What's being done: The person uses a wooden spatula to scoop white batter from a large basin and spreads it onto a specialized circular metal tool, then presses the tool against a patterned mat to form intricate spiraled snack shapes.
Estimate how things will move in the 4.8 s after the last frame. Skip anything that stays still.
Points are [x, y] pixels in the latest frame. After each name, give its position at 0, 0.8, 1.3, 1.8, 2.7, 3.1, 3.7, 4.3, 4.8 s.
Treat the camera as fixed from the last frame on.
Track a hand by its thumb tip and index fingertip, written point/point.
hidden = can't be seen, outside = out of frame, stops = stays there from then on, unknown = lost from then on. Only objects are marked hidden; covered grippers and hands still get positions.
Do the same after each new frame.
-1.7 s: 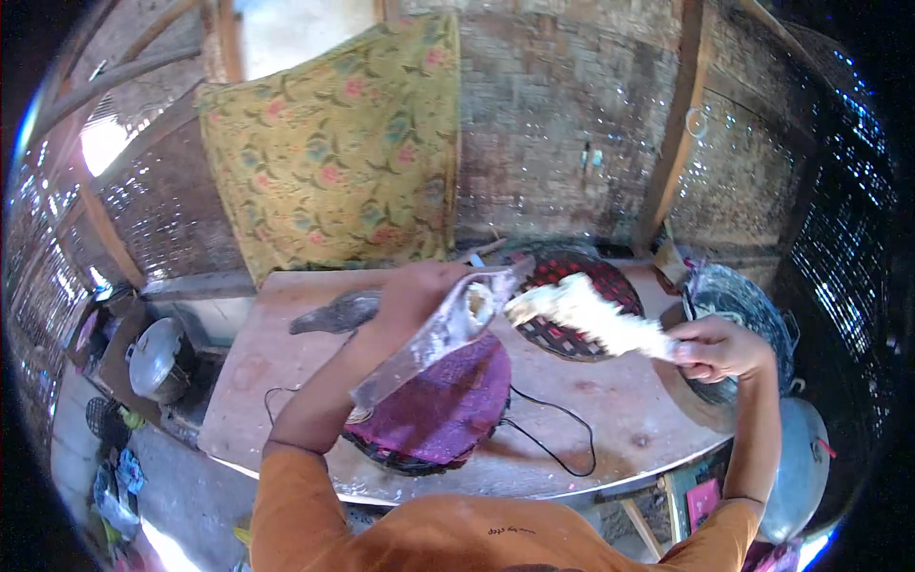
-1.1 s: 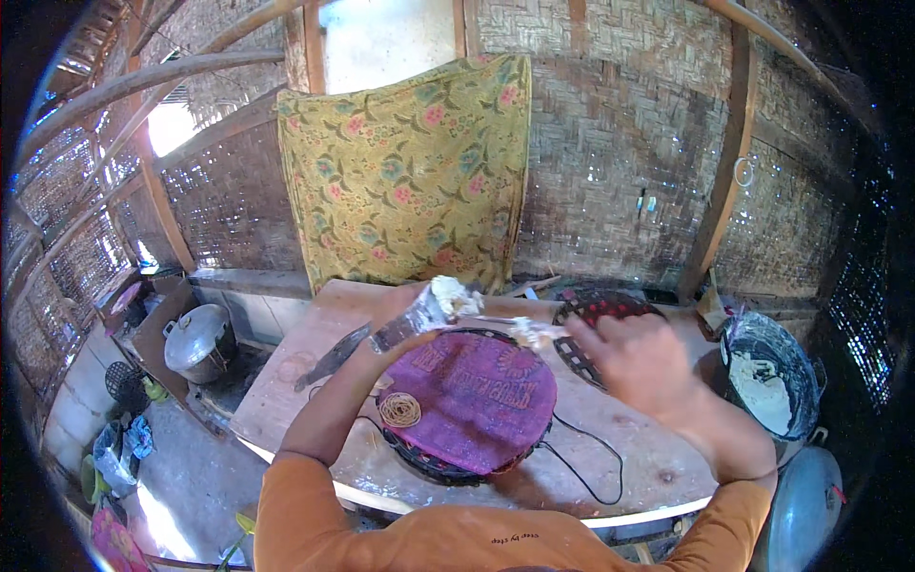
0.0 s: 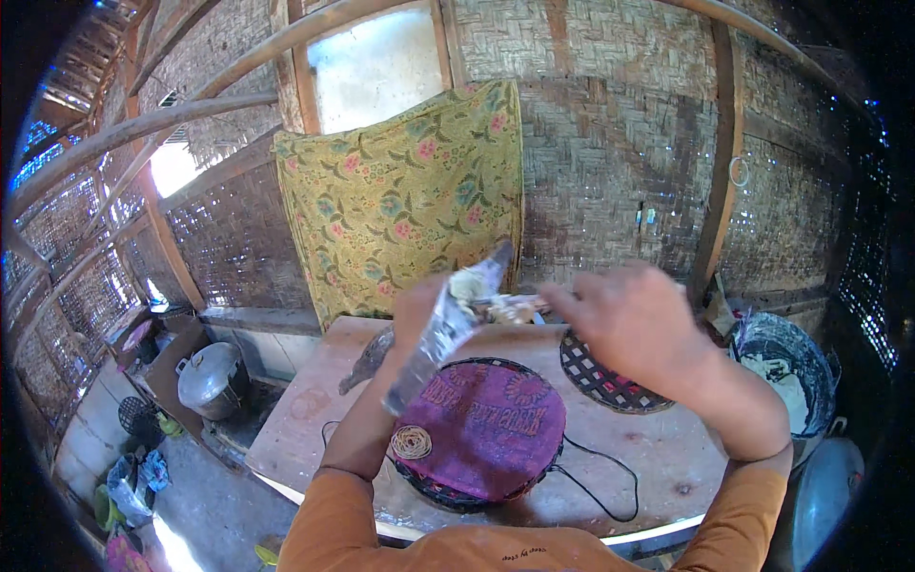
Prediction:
brass press barrel with wooden handles: [463, 296] [464, 331] [488, 337] [482, 320] [472, 288] [258, 344] [354, 342] [424, 382] [436, 387]
wooden-handled plunger with white peg: [372, 357] [372, 357] [372, 357] [372, 357] [372, 357] [372, 357] [426, 415] [447, 284] [424, 301]
batter-coated wooden spatula: [512, 306] [526, 351] [539, 346] [502, 299] [660, 331] [790, 397] [776, 394] stops
left hand: [479, 310]/[464, 282] [482, 345]/[477, 317] [490, 334]/[481, 309] [504, 324]/[488, 299] [493, 276]/[498, 253] [293, 318]/[302, 301] [378, 346]/[379, 331] [436, 404]/[435, 377] [453, 411]/[450, 397]
right hand: [582, 318]/[560, 293] [592, 370]/[570, 348] [591, 360]/[580, 335] [550, 376]/[539, 326] [681, 409]/[679, 380] [802, 403]/[807, 401] [510, 405]/[441, 437] [489, 333]/[513, 293] [457, 374]/[480, 320]

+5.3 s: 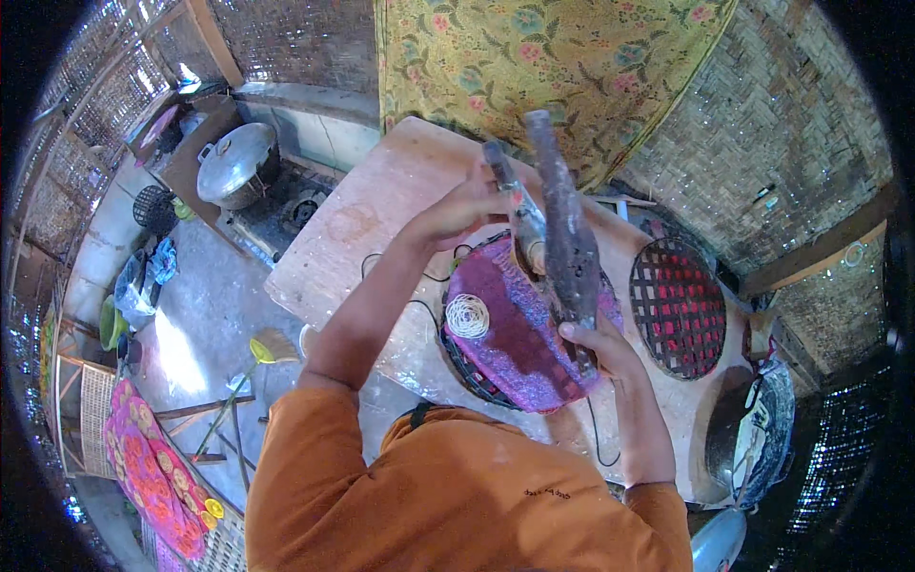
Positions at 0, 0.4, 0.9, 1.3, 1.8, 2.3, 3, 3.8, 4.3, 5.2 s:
brass press barrel with wooden handles: [529, 239] [500, 240] [491, 262] [497, 250] [493, 246] [498, 261] [526, 237] [534, 238] [560, 232] [570, 232]
wooden-handled plunger with white peg: [572, 255] [526, 233] [521, 237] [521, 225] [518, 224] [513, 239] [541, 218] [547, 219] [574, 216] [584, 211]
left hand: [519, 194]/[505, 162] [499, 140]/[451, 132] [493, 156]/[480, 163] [494, 145]/[490, 156] [483, 141]/[485, 147] [486, 165]/[483, 169] [522, 153]/[516, 153] [532, 152]/[515, 152] [567, 151]/[546, 148] [582, 157]/[565, 147]
right hand: [562, 330]/[556, 307] [517, 308]/[529, 288] [542, 273]/[519, 295] [536, 263]/[527, 284] [537, 260]/[531, 281] [532, 278]/[532, 294] [558, 252]/[557, 272] [568, 254]/[561, 275] [598, 249]/[585, 269] [605, 250]/[603, 273]

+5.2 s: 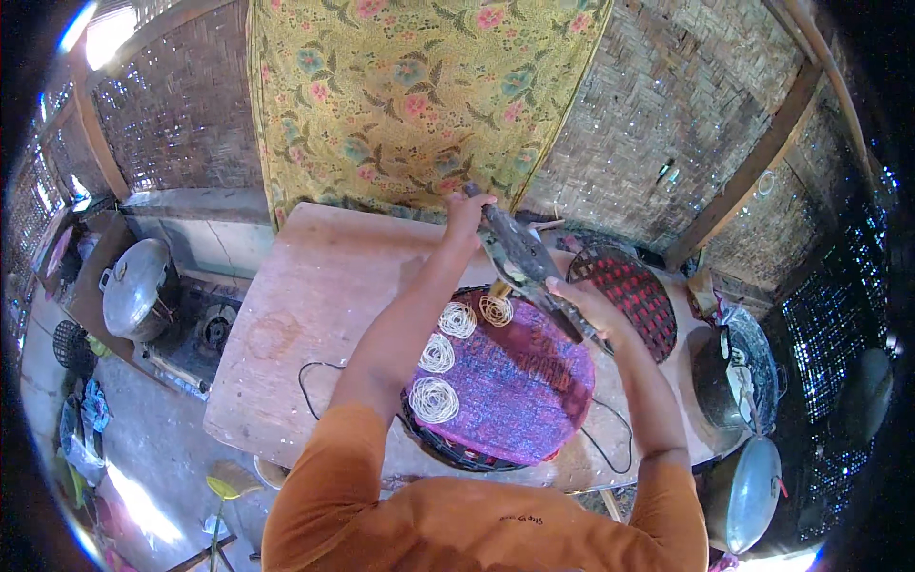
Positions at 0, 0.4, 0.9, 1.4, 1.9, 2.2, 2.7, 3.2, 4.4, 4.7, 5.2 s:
brass press barrel with wooden handles: [508, 277] [514, 288] [558, 305] [555, 302] [547, 301] [568, 295] [576, 321] [585, 321] [613, 463] [681, 451] [683, 370]
wooden-handled plunger with white peg: [523, 253] [528, 268] [569, 284] [568, 276] [560, 285] [582, 271] [589, 297] [598, 296] [562, 427] [639, 411] [796, 429]
left hand: [497, 198]/[475, 193] [495, 216]/[476, 213] [546, 232]/[522, 225] [533, 219]/[514, 212] [530, 235]/[507, 224] [554, 208]/[534, 199] [556, 233]/[556, 236] [562, 227]/[562, 230] [596, 480]/[601, 467] [667, 471]/[665, 469] [688, 392]/[692, 378]
right hand: [554, 284]/[554, 306] [553, 299]/[556, 325] [603, 304]/[594, 333] [600, 301]/[598, 330] [591, 311]/[590, 336] [616, 309]/[604, 335] [624, 318]/[621, 358] [637, 322]/[628, 353] [639, 399]/[634, 416] [708, 481]/[731, 429] [833, 393]/[837, 386]

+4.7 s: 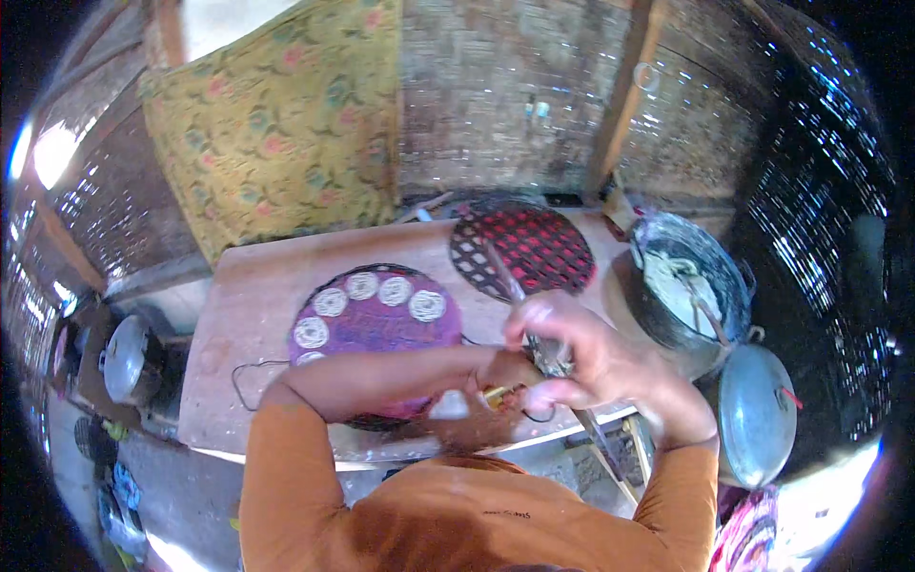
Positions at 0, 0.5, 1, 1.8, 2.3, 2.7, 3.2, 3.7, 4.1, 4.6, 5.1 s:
brass press barrel with wooden handles: [558, 380] [570, 292] [543, 198] [527, 270] [558, 207] [476, 273] [327, 319] [334, 294] [378, 282] [217, 354] [389, 395]
wooden-handled plunger with white peg: [546, 350] [749, 325] [593, 251] [295, 438] [295, 438] [295, 438] [295, 438] [295, 438] [295, 438] [407, 364] [489, 291]
batter-coated wooden spatula: [702, 307] [702, 307] [702, 307] [700, 310] [700, 280] [563, 266] [454, 308] [438, 307] [537, 252] [697, 323] [697, 323]
left hand: [539, 406]/[545, 405] [588, 316]/[589, 299] [565, 197]/[564, 181] [561, 275]/[543, 258] [566, 214]/[554, 191] [477, 272]/[464, 251] [345, 318]/[323, 304] [324, 293]/[309, 284] [350, 282]/[337, 278] [244, 329]/[251, 321] [417, 392]/[393, 371]
right hand: [519, 404]/[502, 323] [800, 266]/[803, 256] [678, 280]/[679, 273] [706, 316]/[705, 315] [731, 299]/[720, 296] [590, 261]/[575, 244] [518, 293]/[496, 274] [476, 329]/[453, 308] [565, 308]/[552, 304] [579, 300]/[533, 300] [524, 291]/[472, 318]

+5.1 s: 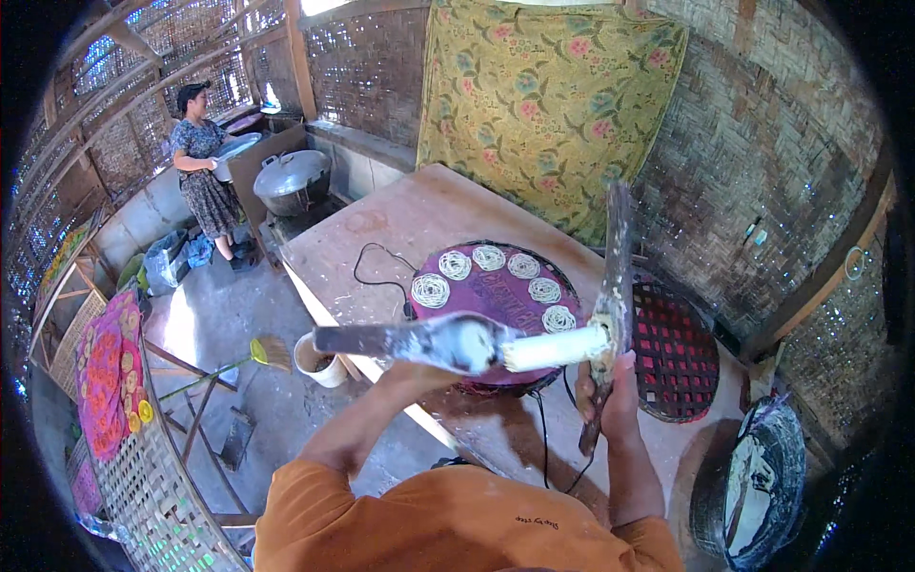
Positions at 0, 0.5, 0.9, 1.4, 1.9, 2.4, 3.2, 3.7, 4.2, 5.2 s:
brass press barrel with wooden handles: [463, 345] [506, 386] [494, 354] [463, 297] [453, 288] [459, 295] [468, 262] [468, 265] [484, 263] [510, 265]
wooden-handled plunger with white peg: [609, 326] [539, 351] [545, 297] [485, 264] [480, 260] [482, 268] [479, 239] [479, 244] [500, 245] [518, 249]
left hand: [485, 362]/[484, 331] [539, 407]/[547, 384] [409, 230]/[458, 184] [386, 219]/[409, 213] [365, 205]/[384, 201] [374, 213]/[392, 211] [389, 188]/[405, 190] [387, 184]/[404, 189] [410, 179]/[427, 187] [436, 188]/[450, 194]
right hand: [636, 350]/[579, 342] [542, 396]/[561, 329] [609, 341]/[540, 400] [510, 270]/[508, 321] [508, 260]/[506, 304] [513, 268]/[522, 316] [509, 234]/[507, 250] [513, 248]/[520, 284] [531, 246]/[532, 281] [550, 245]/[554, 281]

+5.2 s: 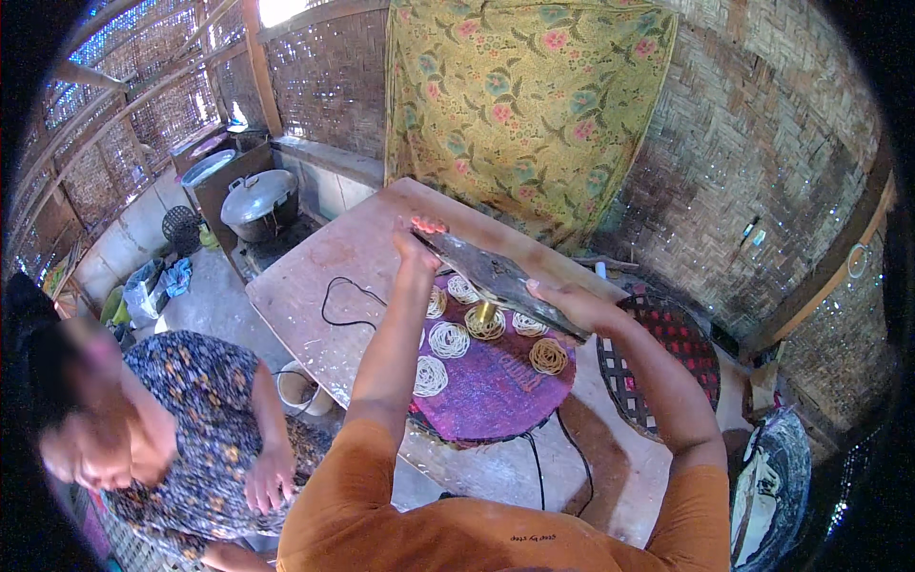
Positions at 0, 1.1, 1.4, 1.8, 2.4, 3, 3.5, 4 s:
brass press barrel with wooden handles: [489, 302] [530, 328] [510, 332] [532, 334] [521, 318] [547, 300] [630, 442] [601, 487]
wooden-handled plunger with white peg: [496, 276] [534, 298] [518, 301] [538, 310] [520, 291] [571, 260] [617, 407] [651, 464]
left hand: [399, 214]/[415, 222] [426, 244]/[443, 251] [414, 236]/[431, 249] [442, 245]/[455, 259] [409, 255]/[422, 265] [440, 104]/[484, 128] [630, 435]/[636, 403] [597, 486]/[620, 470]
right hand: [533, 282]/[540, 318] [579, 299]/[603, 343] [563, 310]/[583, 356] [585, 319]/[600, 359] [547, 320]/[519, 342] [614, 334]/[599, 300] [684, 409]/[676, 416] [608, 500]/[630, 445]

